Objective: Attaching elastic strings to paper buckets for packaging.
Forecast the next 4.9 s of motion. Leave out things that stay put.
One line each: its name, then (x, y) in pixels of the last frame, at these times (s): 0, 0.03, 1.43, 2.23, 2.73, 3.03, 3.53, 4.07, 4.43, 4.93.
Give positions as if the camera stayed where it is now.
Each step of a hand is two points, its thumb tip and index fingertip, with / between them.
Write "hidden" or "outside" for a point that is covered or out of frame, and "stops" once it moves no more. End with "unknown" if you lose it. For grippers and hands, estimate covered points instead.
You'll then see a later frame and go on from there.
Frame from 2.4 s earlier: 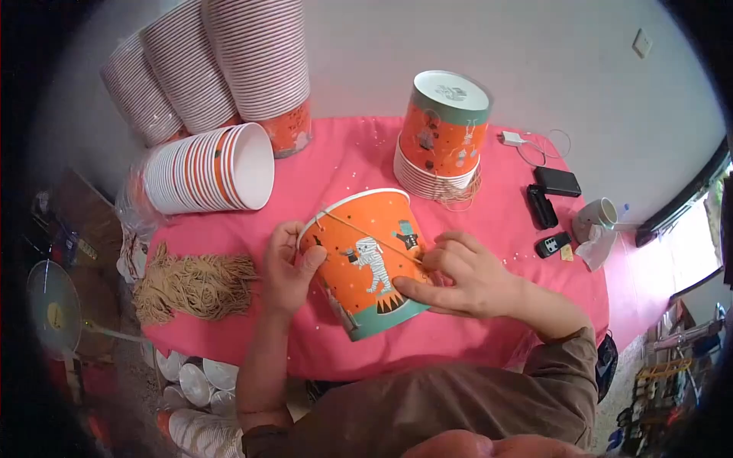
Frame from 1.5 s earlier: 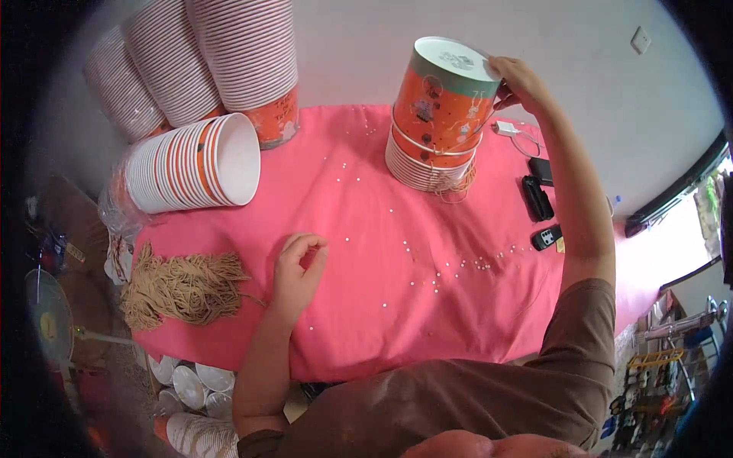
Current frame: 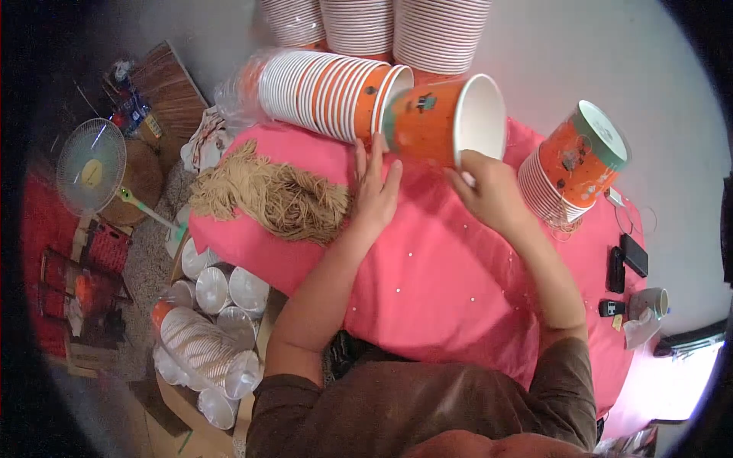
orange paper bucket: (447, 123) (453, 125) (489, 197) (487, 195) (488, 195) (542, 195) (495, 211) (495, 211) (486, 207) (498, 221)
tan elastic string: hidden hidden hidden hidden (388, 287) (409, 281) (449, 270) (456, 279) (454, 278) (455, 269)
left hand: (398, 163)/(375, 136) (399, 167)/(376, 141) (319, 248)/(318, 241) (301, 215)/(298, 211) (404, 306)/(402, 305) (459, 346)/(459, 343) (420, 269)/(430, 261) (442, 281)/(448, 275) (448, 281)/(446, 281) (448, 272)/(447, 272)
right hand: (445, 173)/(452, 172) (458, 180)/(466, 178) (466, 238)/(474, 228) (468, 238)/(473, 227) (466, 239)/(475, 231) (473, 254)/(474, 229) (478, 279)/(479, 262) (479, 282)/(478, 277) (517, 252)/(513, 236) (498, 264)/(492, 255)

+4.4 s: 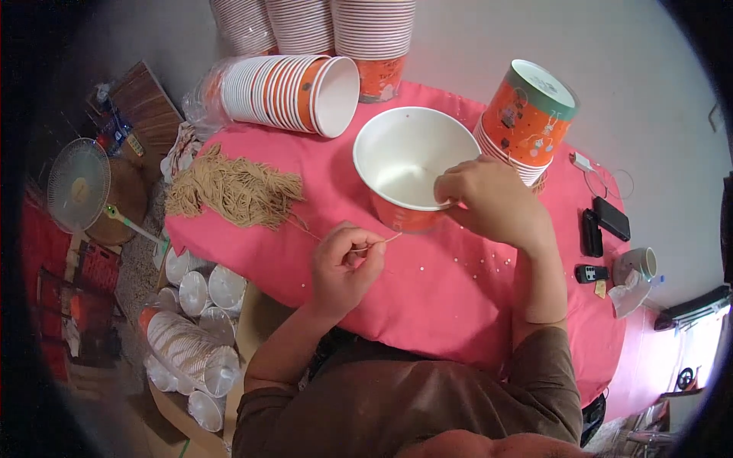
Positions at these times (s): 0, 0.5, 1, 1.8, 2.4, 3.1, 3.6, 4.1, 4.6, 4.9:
orange paper bucket: (413, 168) (423, 178) (422, 178) (428, 182) stops
tan elastic string: (386, 240) (387, 232) (393, 228) (392, 219) (482, 161) (420, 209) (408, 212) (415, 184) (414, 208) (413, 207)
left hand: (381, 244)/(377, 243) (382, 236)/(377, 234) (387, 235)/(381, 230) (382, 227)/(377, 224) (347, 245)/(351, 236) (369, 249)/(380, 244) (369, 248)/(388, 232) (379, 252)/(390, 242) (388, 199)/(393, 196) (403, 212)/(409, 208)
right hand: (454, 211)/(447, 194) (427, 219)/(422, 213) (425, 214)/(420, 207) (413, 205)/(413, 201) (590, 97)/(585, 93) (453, 203)/(438, 185) (429, 197)/(431, 194) (451, 148)/(454, 148) (440, 198)/(443, 197) (424, 193)/(425, 189)

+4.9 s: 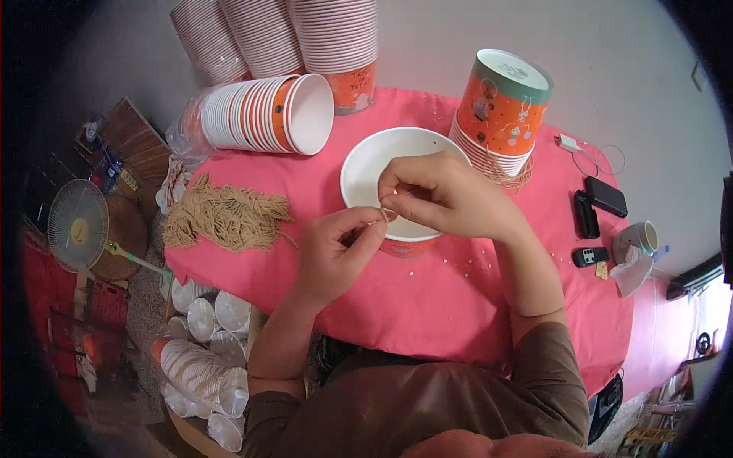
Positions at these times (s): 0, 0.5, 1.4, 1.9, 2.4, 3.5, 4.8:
tan elastic string: (388, 216) (382, 208) (385, 224) (388, 235) (380, 235) (370, 204) (368, 200)
left hand: (380, 223)/(386, 217) (360, 211)/(375, 214) (364, 222)/(370, 219) (371, 226)/(366, 223) (356, 220)/(352, 221) (349, 218)/(357, 214) (351, 213)/(345, 207)
right hand: (395, 202)/(396, 198) (396, 209)/(391, 199) (386, 217)/(384, 207) (379, 219)/(384, 215) (372, 222)/(379, 212) (382, 194)/(377, 188) (396, 200)/(388, 189)

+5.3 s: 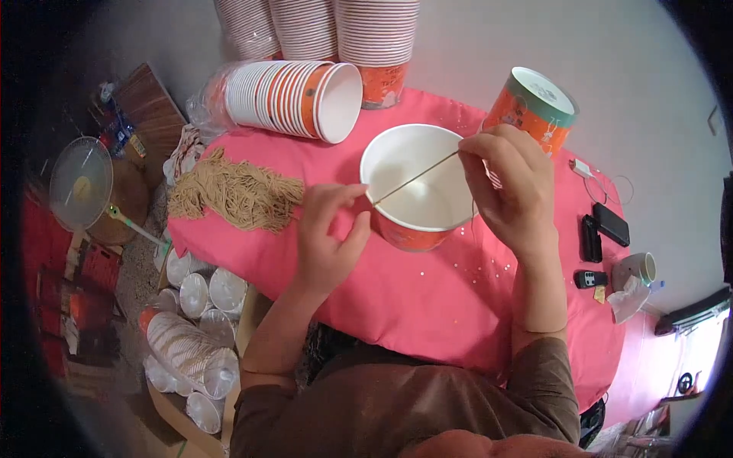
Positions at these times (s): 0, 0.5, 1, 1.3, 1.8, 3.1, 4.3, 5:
orange paper bucket: (419, 187) (409, 169) (430, 171) (430, 171) (430, 171) (425, 174) (437, 173) (435, 178)
tan elastic string: (421, 174) (410, 165) (417, 174) (430, 162) (390, 157) (430, 156) (443, 165) (435, 155)
left hand: (362, 219)/(364, 199) (362, 172)/(355, 156) (395, 215)/(408, 215) (374, 227)/(384, 226) (408, 211)/(411, 204) (390, 237)/(397, 227) (389, 220)/(380, 204) (385, 208)/(381, 207)
right hand: (466, 158)/(469, 148) (448, 195)/(445, 182) (445, 173)/(444, 166) (495, 111)/(495, 104) (430, 213)/(408, 176) (426, 222)/(427, 220) (425, 238)/(419, 227) (424, 206)/(422, 200)

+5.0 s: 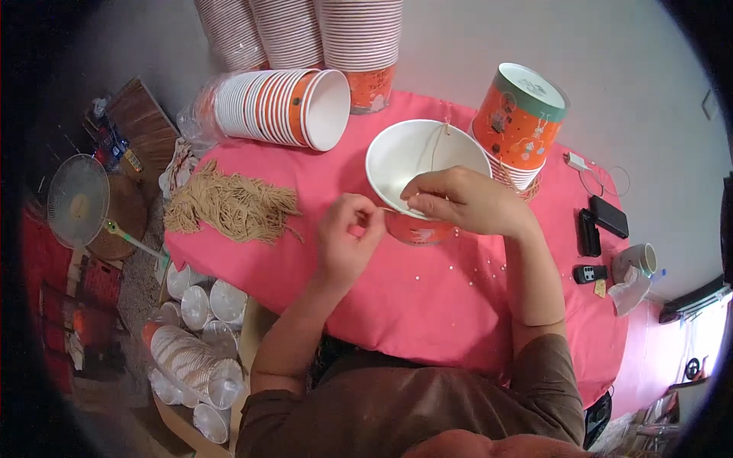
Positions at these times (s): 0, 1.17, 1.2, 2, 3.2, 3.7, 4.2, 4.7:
tan elastic string: (425, 158) (410, 199) (410, 199) (406, 181) (402, 208) (411, 194) (393, 195) (394, 187)
left hand: (378, 213)/(373, 213) (389, 197)/(392, 196) (392, 198)/(395, 197) (385, 197)/(391, 194) (386, 206)/(384, 203) (373, 196)/(374, 197) (369, 193)/(375, 198) (369, 210)/(374, 210)
right hand: (416, 210)/(414, 204) (430, 192)/(422, 184) (428, 194)/(420, 186) (428, 175)/(428, 168) (398, 197)/(401, 201) (392, 205)/(394, 192) (396, 200)/(390, 192) (415, 175)/(416, 169)

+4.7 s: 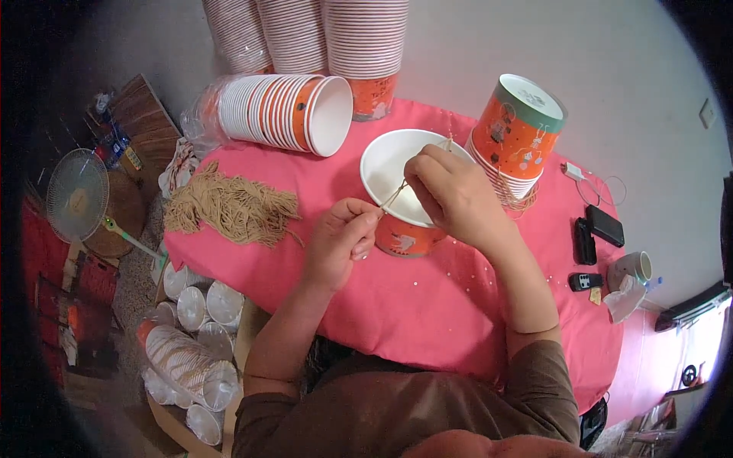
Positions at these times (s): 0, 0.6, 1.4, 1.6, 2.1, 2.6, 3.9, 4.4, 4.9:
orange paper bucket: (417, 191) (417, 191) (419, 196) (417, 196) (414, 178) (522, 163) (521, 124) stops
orange paper bucket: (326, 116) (326, 116) (326, 116) (326, 116) (326, 116) (326, 116) (326, 116) (326, 116) (342, 119)
tan elastic string: (396, 194) (398, 208) (424, 190) (425, 194) (445, 184) hidden hidden hidden hidden
left hand: (371, 216)/(376, 215) (365, 227)/(365, 222) (376, 230)/(373, 225) (378, 242)/(376, 229) (377, 201)/(366, 186) (376, 184)/(375, 170) (385, 206)/(385, 200) (334, 172)/(331, 162) (328, 162)/(316, 140)
right hand: (417, 182)/(418, 176) (425, 206)/(424, 198) (471, 163)/(471, 157) (473, 163)/(472, 155) (491, 201)/(484, 184) (594, 138)/(587, 112) (565, 77)/(567, 75) (340, 148)/(340, 129) (334, 158)/(333, 148)

